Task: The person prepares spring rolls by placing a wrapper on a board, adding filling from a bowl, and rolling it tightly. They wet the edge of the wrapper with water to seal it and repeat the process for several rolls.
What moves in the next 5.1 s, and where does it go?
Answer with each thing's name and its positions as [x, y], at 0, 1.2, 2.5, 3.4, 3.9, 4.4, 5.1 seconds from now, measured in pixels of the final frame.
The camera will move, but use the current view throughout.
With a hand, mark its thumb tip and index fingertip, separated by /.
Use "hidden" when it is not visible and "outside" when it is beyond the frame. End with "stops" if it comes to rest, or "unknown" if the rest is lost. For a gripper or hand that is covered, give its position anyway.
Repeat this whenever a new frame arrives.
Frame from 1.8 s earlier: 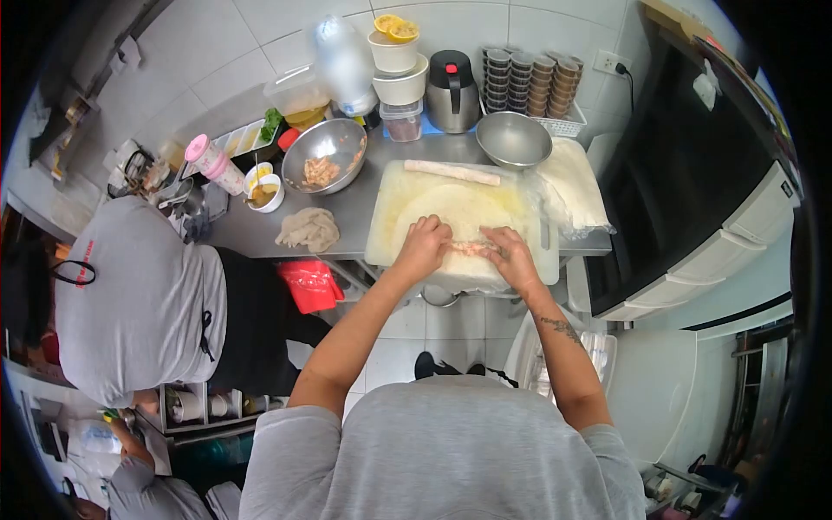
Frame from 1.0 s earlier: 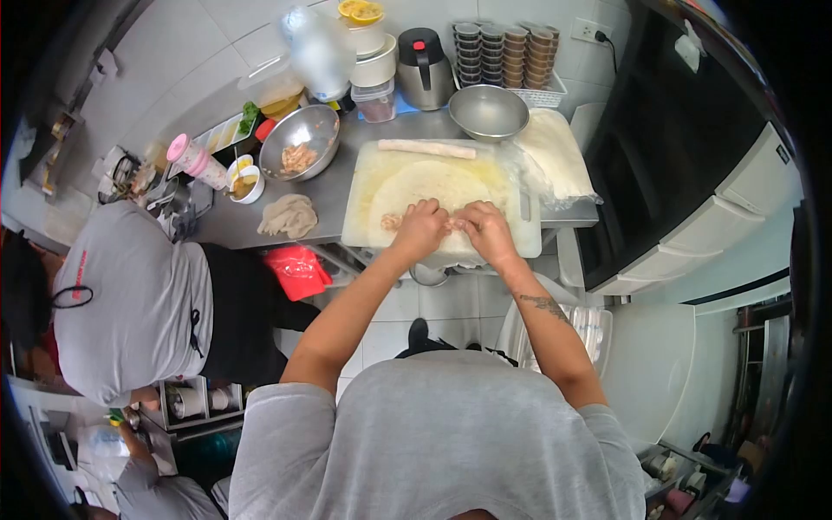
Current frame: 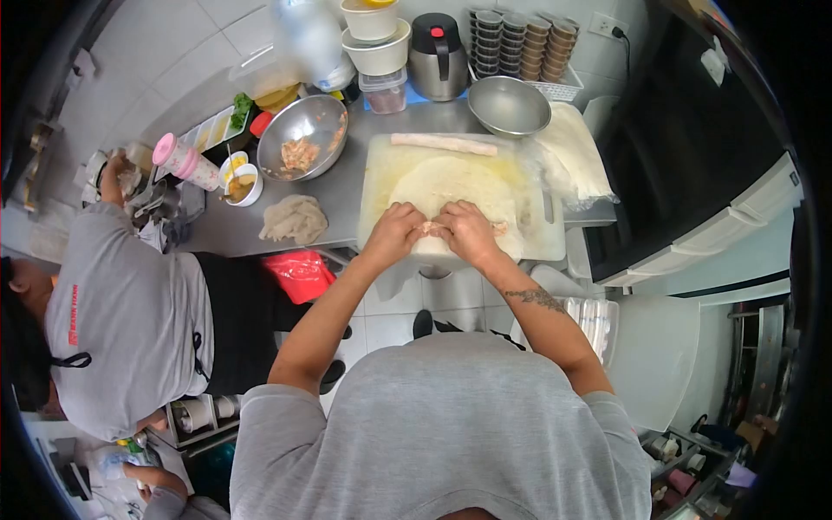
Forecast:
left hand: [422, 235]/[425, 221] [427, 239]/[429, 219] [392, 231]/[391, 222] [415, 230]/[418, 222] [429, 242]/[430, 220] [485, 239]/[486, 226] [415, 238]/[417, 214]
right hand: [437, 235]/[436, 224] [525, 209]/[526, 193] [480, 201]/[483, 186] [475, 237]/[473, 216] [485, 288]/[485, 274] [462, 281]/[457, 271] [468, 274]/[459, 266]

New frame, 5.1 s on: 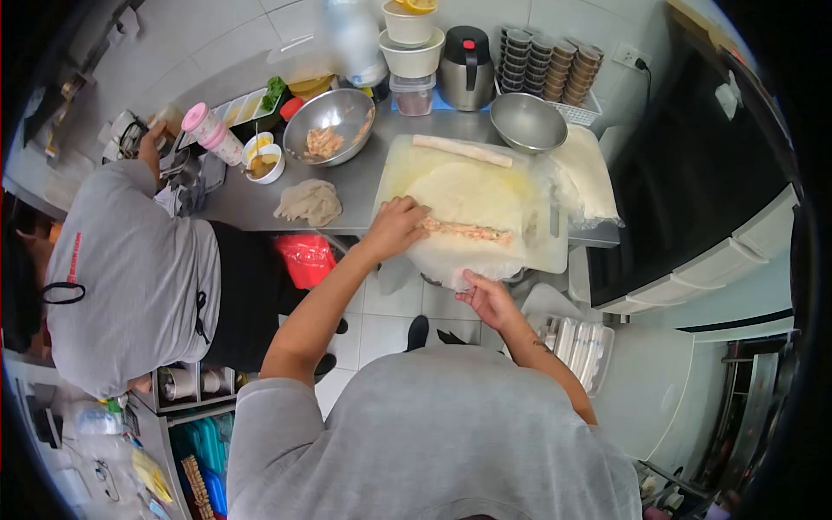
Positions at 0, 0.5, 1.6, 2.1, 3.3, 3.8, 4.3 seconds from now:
left hand: [424, 234]/[429, 211] [421, 227]/[426, 209] [440, 206]/[444, 203] [445, 198]/[446, 193] [424, 231]/[428, 210] [432, 233]/[438, 214] [421, 232]/[426, 213]
right hand: [470, 273]/[462, 266] [470, 273]/[462, 265] [498, 247]/[498, 212] [463, 249]/[464, 218] [472, 245]/[475, 215] [463, 235]/[461, 218] [484, 243]/[482, 218]

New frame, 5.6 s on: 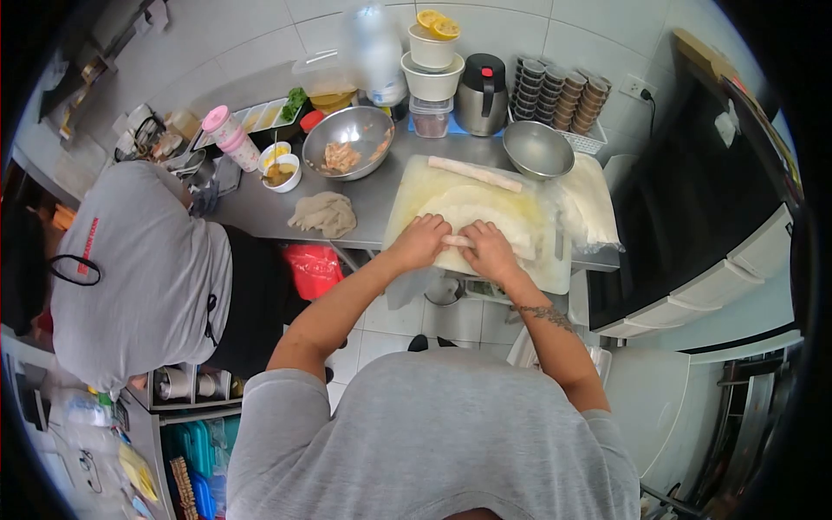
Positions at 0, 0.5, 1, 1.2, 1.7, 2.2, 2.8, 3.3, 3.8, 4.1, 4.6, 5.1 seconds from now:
spring roll wrapper with filling: [462, 238] [472, 239] [482, 236] [481, 237] [476, 235] [473, 227] [479, 224] [475, 218] [476, 214] [473, 214] [486, 216] [482, 215]
left hand: [444, 249]/[449, 235] [455, 248]/[457, 233] [462, 234]/[465, 232] [462, 232]/[464, 231] [453, 241]/[469, 231] [452, 233]/[468, 223] [454, 231]/[472, 219] [450, 226]/[468, 215] [451, 216]/[466, 207] [454, 211]/[465, 203] [544, 166]/[544, 152] [470, 214]/[488, 185]
right hand: [465, 251]/[465, 237] [485, 256]/[485, 237] [505, 241]/[506, 238] [508, 237]/[506, 231] [496, 247]/[489, 230] [487, 245]/[477, 226] [511, 231]/[505, 219] [499, 229]/[484, 213] [497, 225]/[490, 211] [484, 226]/[480, 208] [510, 229]/[512, 211] [506, 229]/[505, 214]

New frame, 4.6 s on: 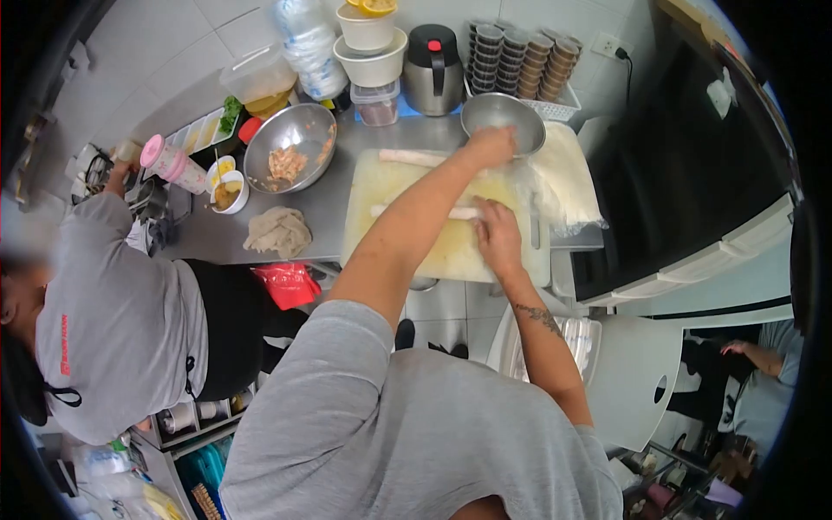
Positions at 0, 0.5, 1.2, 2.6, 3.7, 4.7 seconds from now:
spring roll wrapper with filling: [450, 212] [445, 211] [439, 210] [433, 196] [430, 182] [423, 205]
left hand: [511, 144]/[510, 127] [432, 211]/[449, 176] [417, 223]/[432, 205] [398, 204]/[418, 188] [411, 192]/[416, 176] [402, 211]/[402, 200]
right hand: [478, 224]/[479, 203] [474, 224]/[471, 209] [461, 219]/[452, 204] [470, 208]/[454, 190] [453, 190]/[437, 172] [421, 211]/[427, 195]

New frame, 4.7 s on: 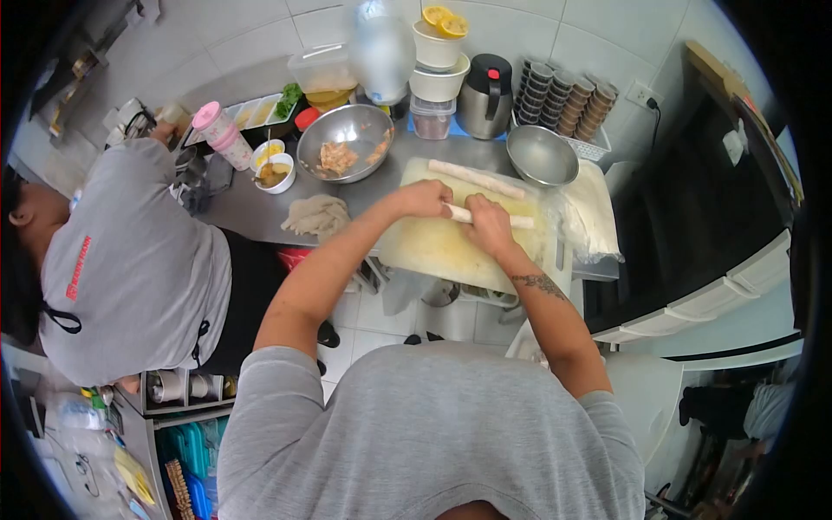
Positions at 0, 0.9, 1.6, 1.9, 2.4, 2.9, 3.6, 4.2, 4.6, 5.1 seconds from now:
spring roll wrapper with filling: [465, 214] [429, 224] [464, 276] [506, 274] [535, 234] [557, 212] [547, 199] [521, 210] [510, 225] [503, 214]
left hand: [447, 216]/[446, 207] [418, 195]/[415, 190] [460, 241]/[450, 233] [488, 258]/[510, 240] [519, 220]/[550, 209] [525, 159]/[537, 152] [541, 154]/[562, 149] [519, 155]/[522, 138] [510, 177]/[506, 168] [499, 175]/[511, 171]
right hand: [462, 221]/[470, 207] [395, 214]/[399, 208] [426, 255]/[429, 257] [470, 234]/[469, 238] [509, 199]/[505, 202] [551, 159]/[554, 177] [544, 147]/[539, 157] [504, 165]/[501, 176] [483, 183]/[485, 193] [488, 170]/[487, 175]

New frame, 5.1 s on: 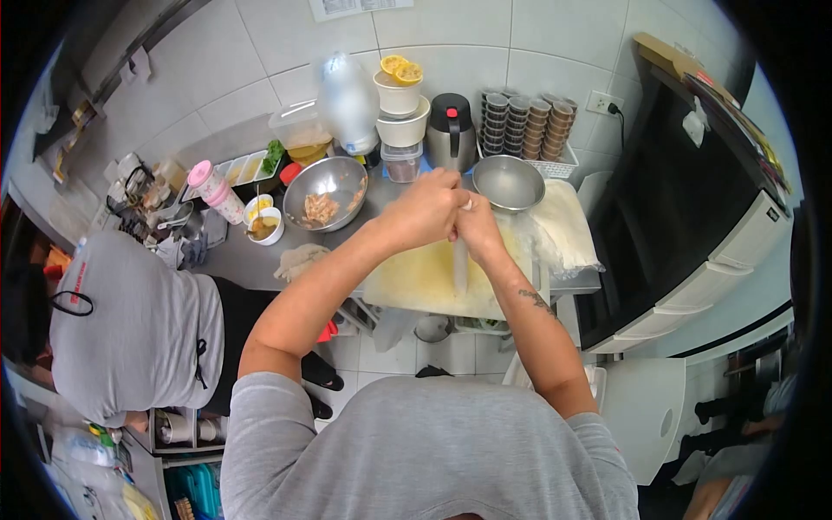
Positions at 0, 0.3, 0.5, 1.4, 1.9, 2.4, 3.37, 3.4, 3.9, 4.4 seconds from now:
spring roll wrapper with filling: [462, 243] [462, 239] [462, 237] [452, 262] [444, 242] [475, 231] [472, 232] [472, 231] [481, 227] [500, 230]
left hand: [451, 208]/[463, 203] [448, 201]/[463, 194] [452, 197]/[471, 183] [456, 272]/[468, 258] [426, 243]/[429, 233] [469, 224]/[471, 210] [442, 230]/[470, 210] [442, 229]/[470, 209] [457, 220]/[478, 204] [489, 182]/[505, 178]
right hand: [444, 205]/[443, 210] [443, 196]/[441, 199] [447, 191]/[450, 201] [471, 275]/[476, 250] [445, 258]/[458, 249] [449, 231]/[453, 223] [454, 207]/[456, 218] [454, 207]/[456, 218] [464, 209]/[463, 214] [484, 197]/[490, 214]

